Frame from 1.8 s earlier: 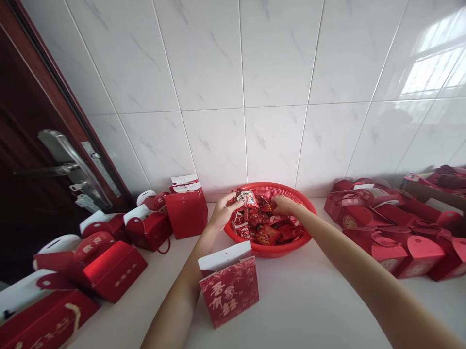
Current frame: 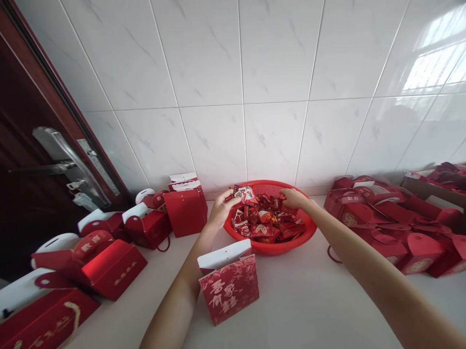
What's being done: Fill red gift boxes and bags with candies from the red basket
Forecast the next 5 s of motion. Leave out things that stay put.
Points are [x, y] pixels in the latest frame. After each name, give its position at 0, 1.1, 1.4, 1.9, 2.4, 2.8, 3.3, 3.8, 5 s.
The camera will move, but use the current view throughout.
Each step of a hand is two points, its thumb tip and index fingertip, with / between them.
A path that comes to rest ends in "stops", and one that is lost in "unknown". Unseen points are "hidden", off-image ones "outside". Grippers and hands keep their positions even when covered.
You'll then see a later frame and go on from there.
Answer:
right hand: [276, 199]/[277, 196] [271, 200]/[271, 198] [273, 208]/[273, 208] [274, 204]/[274, 200] [270, 189]/[274, 194] [272, 206]/[270, 198] [273, 202]/[274, 205] [280, 224]/[278, 220] [275, 198]/[276, 181]

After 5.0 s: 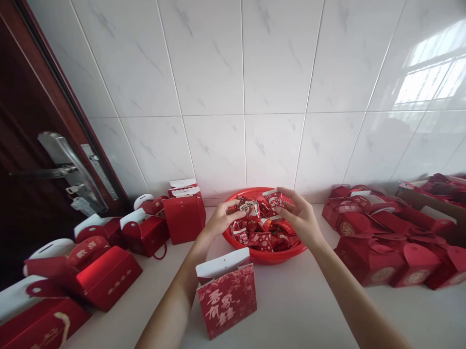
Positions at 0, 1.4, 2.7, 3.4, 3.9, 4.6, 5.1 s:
bunch of wrapped candies: [248, 207] [248, 208] [219, 254] [195, 250] [195, 250] [216, 236] [191, 237]
red candy packet with white edges: [272, 201] [257, 211] [206, 263] [211, 257] [215, 254] [242, 242] [235, 256]
left hand: [248, 211]/[249, 205] [246, 206]/[245, 207] [202, 245]/[208, 238] [207, 241]/[207, 245] [209, 238]/[207, 246] [222, 235]/[225, 236] [185, 224]/[174, 239]
right hand: [274, 207]/[275, 189] [286, 242]/[281, 237] [253, 257]/[252, 248] [236, 271]/[237, 261] [232, 276]/[234, 279] [242, 251]/[237, 242] [243, 263]/[244, 259]

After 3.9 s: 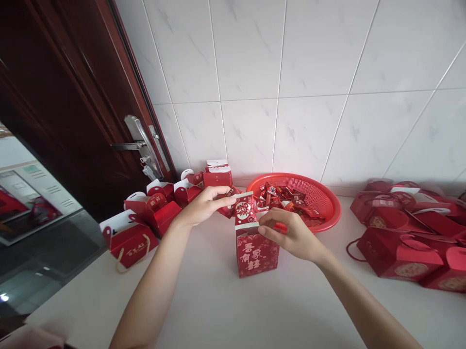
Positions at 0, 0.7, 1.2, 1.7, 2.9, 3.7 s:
bunch of wrapped candies: [232, 206] [247, 199] [229, 195] [239, 199] [282, 190] [282, 191]
red candy packet with white edges: [245, 211] [268, 206] [261, 217] [257, 224] hidden hidden
left hand: [242, 198]/[239, 205] [253, 198]/[254, 201] [226, 185]/[218, 195] [234, 190]/[227, 200] [260, 210]/[260, 211] [254, 215]/[258, 219]
right hand: [258, 228]/[258, 232] [268, 211]/[263, 207] [267, 223]/[268, 220] [271, 227]/[268, 231] [286, 193]/[287, 194] [288, 194]/[291, 197]

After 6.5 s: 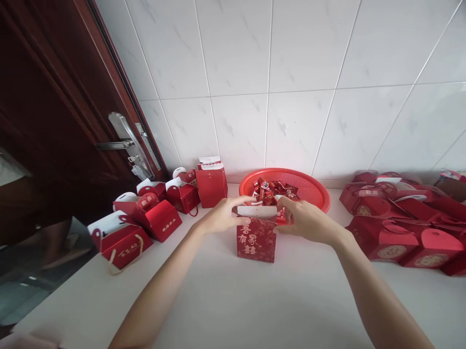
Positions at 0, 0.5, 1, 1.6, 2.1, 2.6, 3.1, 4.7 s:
red floral gift bag: [256, 236] [260, 235] [264, 221] [257, 211] [276, 226] [294, 251] [298, 251] outside
left hand: [253, 221]/[257, 201] [252, 204]/[254, 200] [252, 197]/[251, 198] [245, 190]/[242, 193] [273, 225]/[268, 208] [293, 252]/[289, 232] [287, 231]/[288, 234] [291, 273]/[294, 282]
right hand: [275, 227]/[279, 215] [268, 210]/[268, 209] [273, 197]/[267, 194] [267, 221]/[258, 200] [292, 227]/[285, 203] [313, 245]/[306, 229] [316, 240]/[311, 228] outside

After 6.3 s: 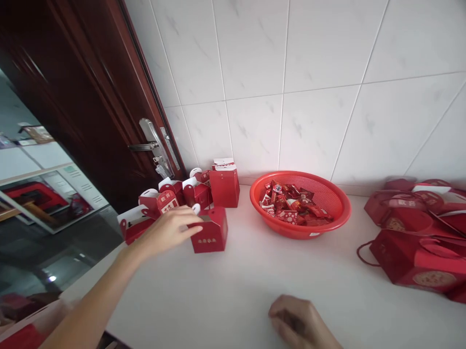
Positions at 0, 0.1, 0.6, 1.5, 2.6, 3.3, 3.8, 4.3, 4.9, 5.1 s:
red gift box with small gold lettering: [209, 230] [221, 234] [294, 263] [286, 275] [281, 280] [278, 271] [284, 265] [284, 237] stops
left hand: [203, 228]/[201, 232] [212, 235]/[213, 241] [289, 282]/[293, 287] unknown
right hand: [269, 320]/[270, 329] [277, 302]/[273, 305] [295, 272]/[307, 242] [310, 271]/[300, 250] [304, 273]/[298, 260] [300, 288]/[299, 252] [309, 269]/[301, 246] [307, 196]/[301, 197] [308, 188]/[302, 188] [309, 187]/[304, 187]

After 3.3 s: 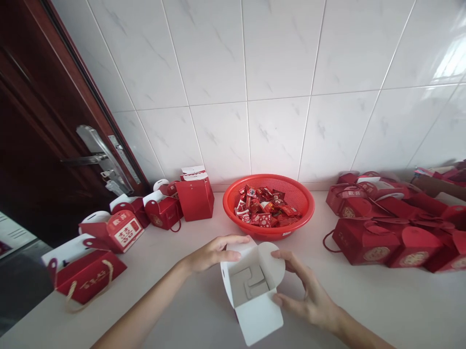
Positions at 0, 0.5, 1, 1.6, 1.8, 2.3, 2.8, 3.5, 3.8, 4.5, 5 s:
red gift box with small gold lettering: [251, 284] [254, 278] [253, 248] stops
left hand: [244, 257]/[253, 240] [246, 240]/[250, 236] [244, 211]/[245, 213] [265, 188]/[266, 185] [266, 195]/[266, 192] [275, 195]/[274, 194] [282, 177]/[280, 190] [261, 203]/[261, 199] [263, 192]/[266, 197] [264, 194]/[263, 193] [266, 187]/[266, 182]
right hand: [276, 294]/[274, 257] [283, 273]/[274, 251] [277, 199]/[273, 200] [278, 191]/[274, 191] [279, 190]/[276, 190] [285, 187]/[282, 186] [278, 183]/[282, 187] [284, 183]/[289, 184] [284, 182]/[287, 185] stops

